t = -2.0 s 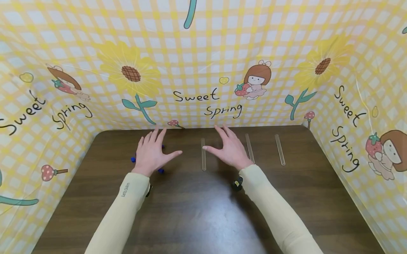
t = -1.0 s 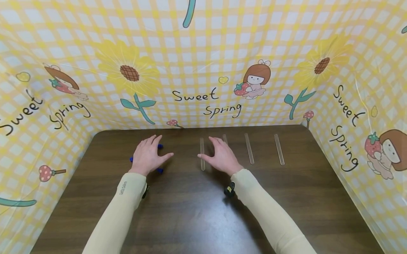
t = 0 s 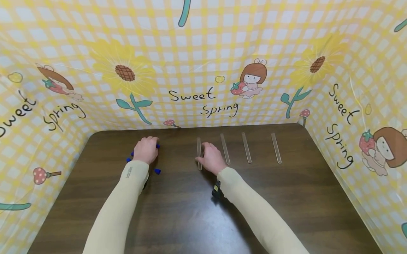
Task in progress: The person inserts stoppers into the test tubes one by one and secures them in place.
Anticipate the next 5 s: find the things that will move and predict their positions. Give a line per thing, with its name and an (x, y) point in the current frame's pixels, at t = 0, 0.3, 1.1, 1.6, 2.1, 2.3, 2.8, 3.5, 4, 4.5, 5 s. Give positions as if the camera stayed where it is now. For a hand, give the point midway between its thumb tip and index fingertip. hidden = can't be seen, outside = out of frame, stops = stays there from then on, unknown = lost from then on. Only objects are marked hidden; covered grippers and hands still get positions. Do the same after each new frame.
blue stopper: (158, 146) (158, 146) (157, 147) (157, 146) (159, 144) (160, 144) (164, 141) (170, 139) (174, 137) (178, 135) (181, 132)
left hand: (152, 143) (151, 144) (150, 146) (152, 146) (154, 145) (155, 144) (160, 141) (165, 138) (170, 137) (174, 135) (176, 132)

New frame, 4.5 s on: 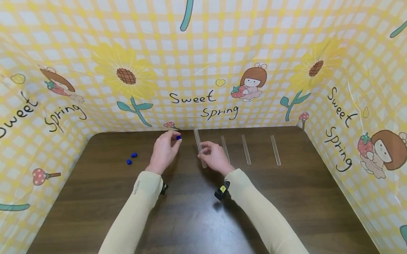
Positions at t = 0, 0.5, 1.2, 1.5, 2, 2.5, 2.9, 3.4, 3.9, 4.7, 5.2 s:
clear test tube: (200, 148) (199, 149) (199, 154) (198, 156) (197, 157) (197, 158) (197, 158) (197, 158) (196, 157) stops
blue stopper: (179, 138) (181, 135) (185, 132) (185, 132) (187, 134) (187, 136) (187, 137) (188, 138) (187, 136) stops
left hand: (175, 137) (177, 134) (181, 132) (182, 132) (183, 134) stops
right hand: (192, 149) (192, 152) (191, 156) (190, 158) (190, 159) stops

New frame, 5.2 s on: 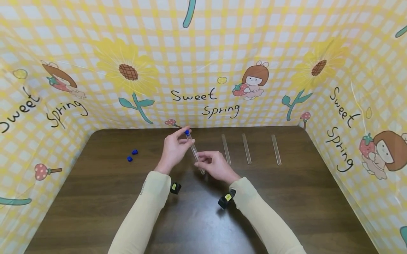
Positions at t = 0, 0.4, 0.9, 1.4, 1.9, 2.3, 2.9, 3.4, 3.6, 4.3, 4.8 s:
clear test tube: (196, 153) (197, 154) (197, 154) (198, 154) (198, 155) (197, 155) (197, 153) (201, 146) (203, 145) (205, 144) (207, 144)
blue stopper: (188, 132) (189, 133) (189, 133) (191, 133) (190, 134) (189, 136) (188, 133) (195, 125) (197, 124) (200, 124) (203, 123)
left hand: (187, 133) (188, 134) (189, 134) (191, 135) (190, 137) (189, 138) (188, 135) (183, 129) (179, 129) (171, 133) (169, 138)
right hand: (189, 159) (190, 160) (190, 160) (191, 160) (191, 160) (190, 161) (189, 159) (194, 152) (195, 150) (197, 150) (200, 149)

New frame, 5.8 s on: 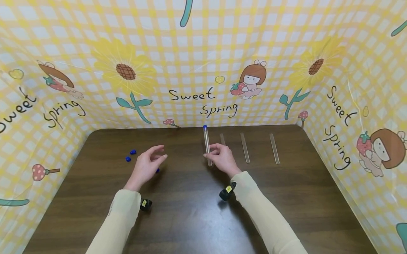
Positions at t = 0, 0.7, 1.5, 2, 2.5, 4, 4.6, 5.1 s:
blue stopper: (158, 170) (158, 170) (158, 170) (157, 170) (159, 170) (176, 162) (183, 162) (181, 160)
left hand: (160, 150) (154, 161) (152, 167) (152, 168) (155, 169) (163, 162) (178, 162) (177, 160)
right hand: (200, 151) (200, 151) (200, 152) (200, 153) (200, 153) (202, 149) (211, 145) (215, 146)

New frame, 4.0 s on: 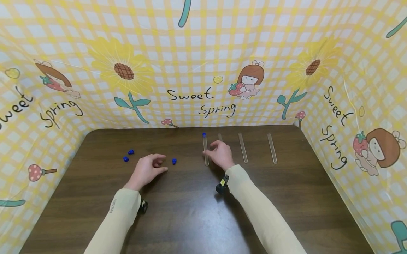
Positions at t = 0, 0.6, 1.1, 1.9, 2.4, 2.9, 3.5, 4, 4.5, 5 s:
clear test tube: (220, 138) (220, 138) (220, 138) (223, 149) (223, 149) (222, 147) (222, 147) (221, 146) (220, 146) (217, 146)
blue stopper: (174, 162) (181, 162) (179, 160) (178, 163) (177, 161) (176, 158) (177, 155) (176, 153) (177, 151) (176, 149)
left hand: (161, 162) (176, 162) (176, 160) (175, 163) (174, 162) (173, 159) (174, 156) (173, 153) (174, 151) (173, 148)
right hand: (201, 149) (209, 145) (214, 146) (215, 149) (214, 149) (215, 148) (215, 148) (214, 147) (212, 146) (210, 147)

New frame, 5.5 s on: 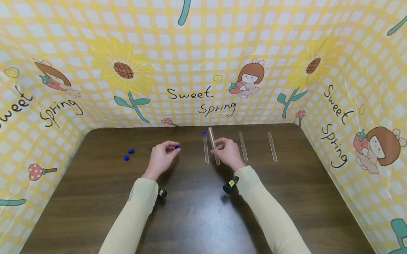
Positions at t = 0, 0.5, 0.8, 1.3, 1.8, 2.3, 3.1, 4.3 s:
clear test tube: (214, 146) (210, 149) (207, 150) (205, 153) (203, 156) (200, 160) (197, 164) (197, 163)
blue stopper: (177, 147) (178, 146) (179, 145) (181, 144) (183, 144) (183, 141) (183, 141) (185, 146)
left hand: (174, 146) (174, 145) (175, 145) (177, 144) (179, 144) (178, 141) (177, 140) (180, 142)
right hand: (206, 147) (202, 150) (200, 151) (197, 154) (195, 157) (193, 161) (190, 164) (189, 164)

